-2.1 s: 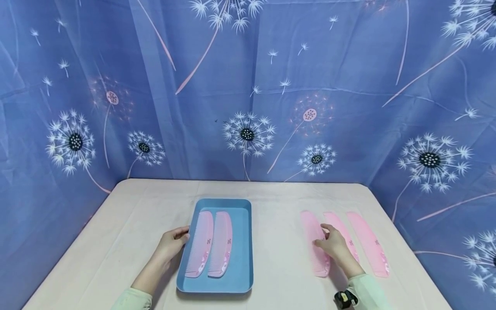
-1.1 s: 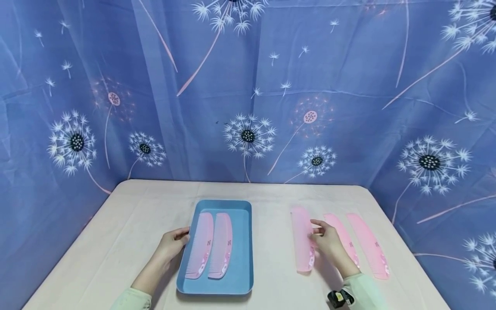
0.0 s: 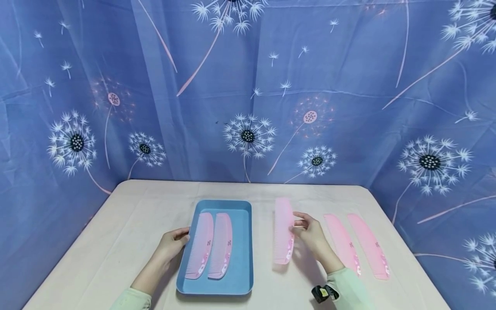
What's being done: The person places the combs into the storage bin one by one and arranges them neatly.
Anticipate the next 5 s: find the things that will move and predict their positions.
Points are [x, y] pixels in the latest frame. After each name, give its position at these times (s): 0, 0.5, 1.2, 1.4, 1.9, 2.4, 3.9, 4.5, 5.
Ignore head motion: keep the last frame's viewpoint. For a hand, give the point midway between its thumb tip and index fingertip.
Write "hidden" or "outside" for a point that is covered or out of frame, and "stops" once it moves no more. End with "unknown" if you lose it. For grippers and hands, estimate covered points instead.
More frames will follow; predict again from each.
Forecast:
pink plastic comb: [284, 231] [272, 230] [259, 233] [257, 235] [254, 237] [252, 238] [239, 245] stops
right hand: [295, 222] [284, 221] [270, 223] [268, 225] [264, 227] [261, 227] [309, 225] [333, 227] [343, 231]

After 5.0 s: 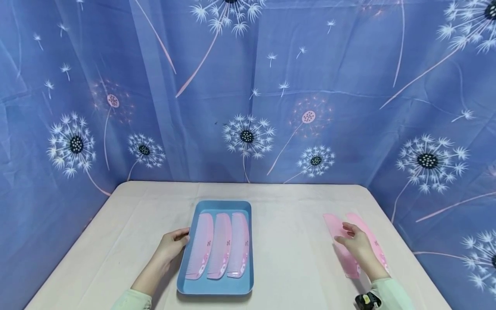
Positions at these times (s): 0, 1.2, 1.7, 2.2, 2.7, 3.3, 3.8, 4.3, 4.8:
pink plastic comb: [341, 245] [341, 246] [340, 246] [332, 242] [317, 241] [305, 240] [291, 237] [278, 234] [269, 234]
right hand: [342, 230] [346, 239] [346, 240] [341, 236] [326, 235] [314, 232] [299, 227] [286, 225] [278, 225]

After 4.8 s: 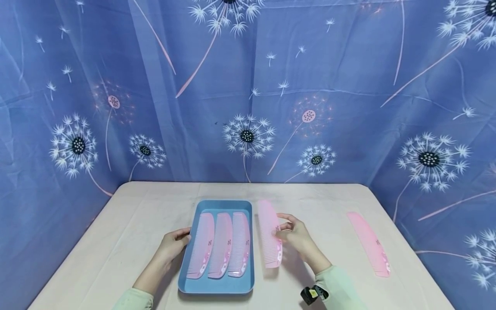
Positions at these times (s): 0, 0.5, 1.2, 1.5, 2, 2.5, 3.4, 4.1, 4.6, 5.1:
pink plastic comb: [270, 233] [261, 234] [254, 237] [251, 238] [240, 242] stops
right hand: [278, 224] [269, 226] [261, 229] [260, 230] [267, 229] [286, 223] [327, 217] [352, 216] [366, 220] [373, 226]

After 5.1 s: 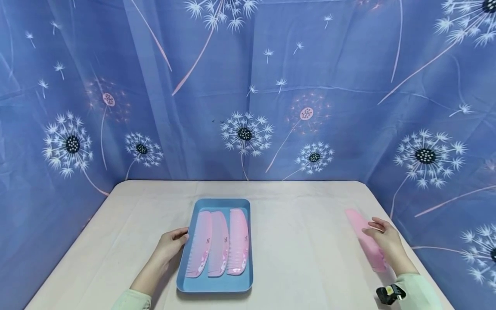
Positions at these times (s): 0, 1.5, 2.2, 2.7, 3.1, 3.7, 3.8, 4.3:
pink plastic comb: [367, 240] [366, 240] [357, 240] [342, 237] [329, 233] [315, 230] [312, 230] [297, 227]
right hand: [370, 223] [371, 235] [367, 235] [353, 233] [341, 227] [326, 224] [324, 224] [309, 221]

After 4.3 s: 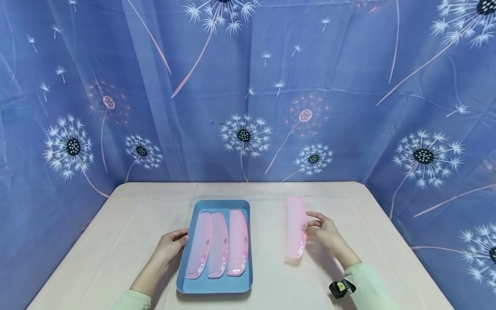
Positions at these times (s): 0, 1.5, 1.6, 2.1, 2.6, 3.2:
pink plastic comb: [296, 227] [252, 229] [250, 228] [236, 232] [224, 236] hidden
right hand: [308, 221] [263, 220] [261, 219] [247, 222] [236, 227] unknown

